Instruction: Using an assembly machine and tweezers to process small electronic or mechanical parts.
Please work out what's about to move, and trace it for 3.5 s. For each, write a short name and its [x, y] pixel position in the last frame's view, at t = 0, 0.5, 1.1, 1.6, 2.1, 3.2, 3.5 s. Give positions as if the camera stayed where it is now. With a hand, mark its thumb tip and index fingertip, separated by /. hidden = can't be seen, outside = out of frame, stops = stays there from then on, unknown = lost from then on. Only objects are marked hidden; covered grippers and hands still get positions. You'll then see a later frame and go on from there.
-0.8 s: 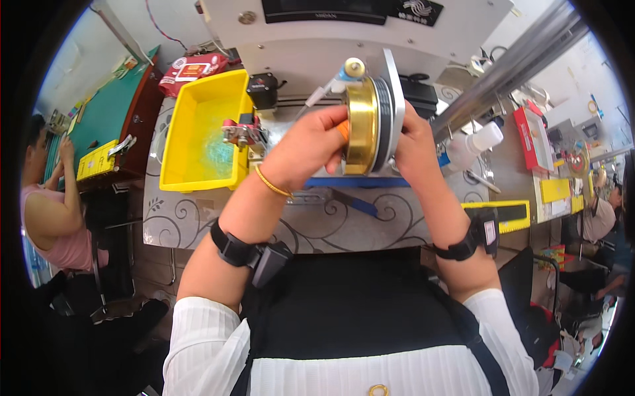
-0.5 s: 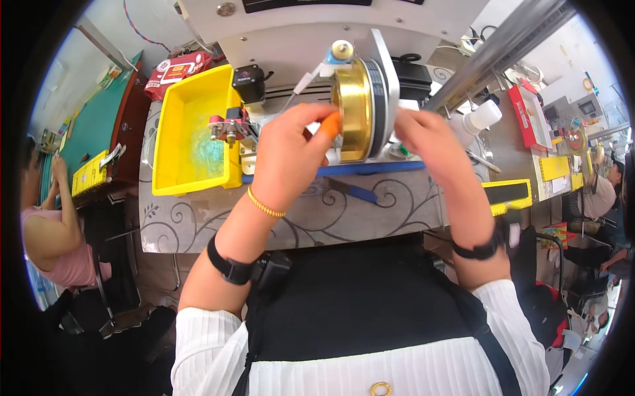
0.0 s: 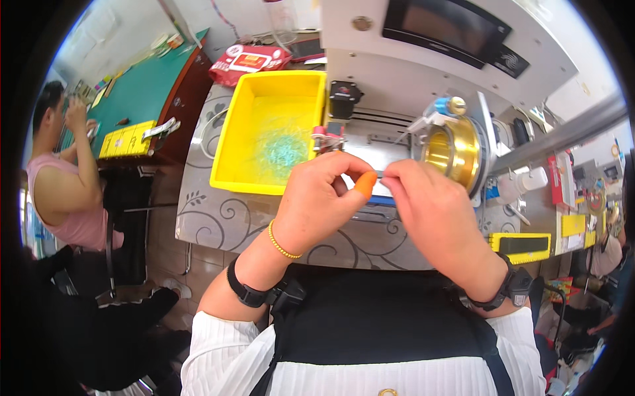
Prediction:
thin wire strand: [380, 175] [373, 176] [395, 124] [387, 139] [408, 172] [367, 156] [354, 162]
left hand: [365, 177]/[364, 171] [374, 209]/[375, 202] [361, 140]/[376, 132] [390, 145]/[400, 142] [398, 172]/[410, 170] [350, 154]/[375, 150] [337, 157]/[354, 153]
right hand: [395, 186]/[396, 171] [369, 146]/[376, 143] [432, 99]/[447, 104] [397, 132]/[399, 127] [419, 179]/[419, 170] [378, 151]/[379, 147] [367, 183]/[364, 163]

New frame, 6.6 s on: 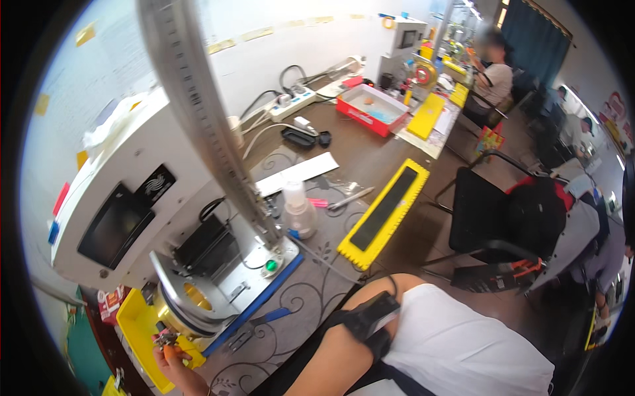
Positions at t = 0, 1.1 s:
left hand: [167, 346]/[166, 338] [182, 340]/[182, 335]

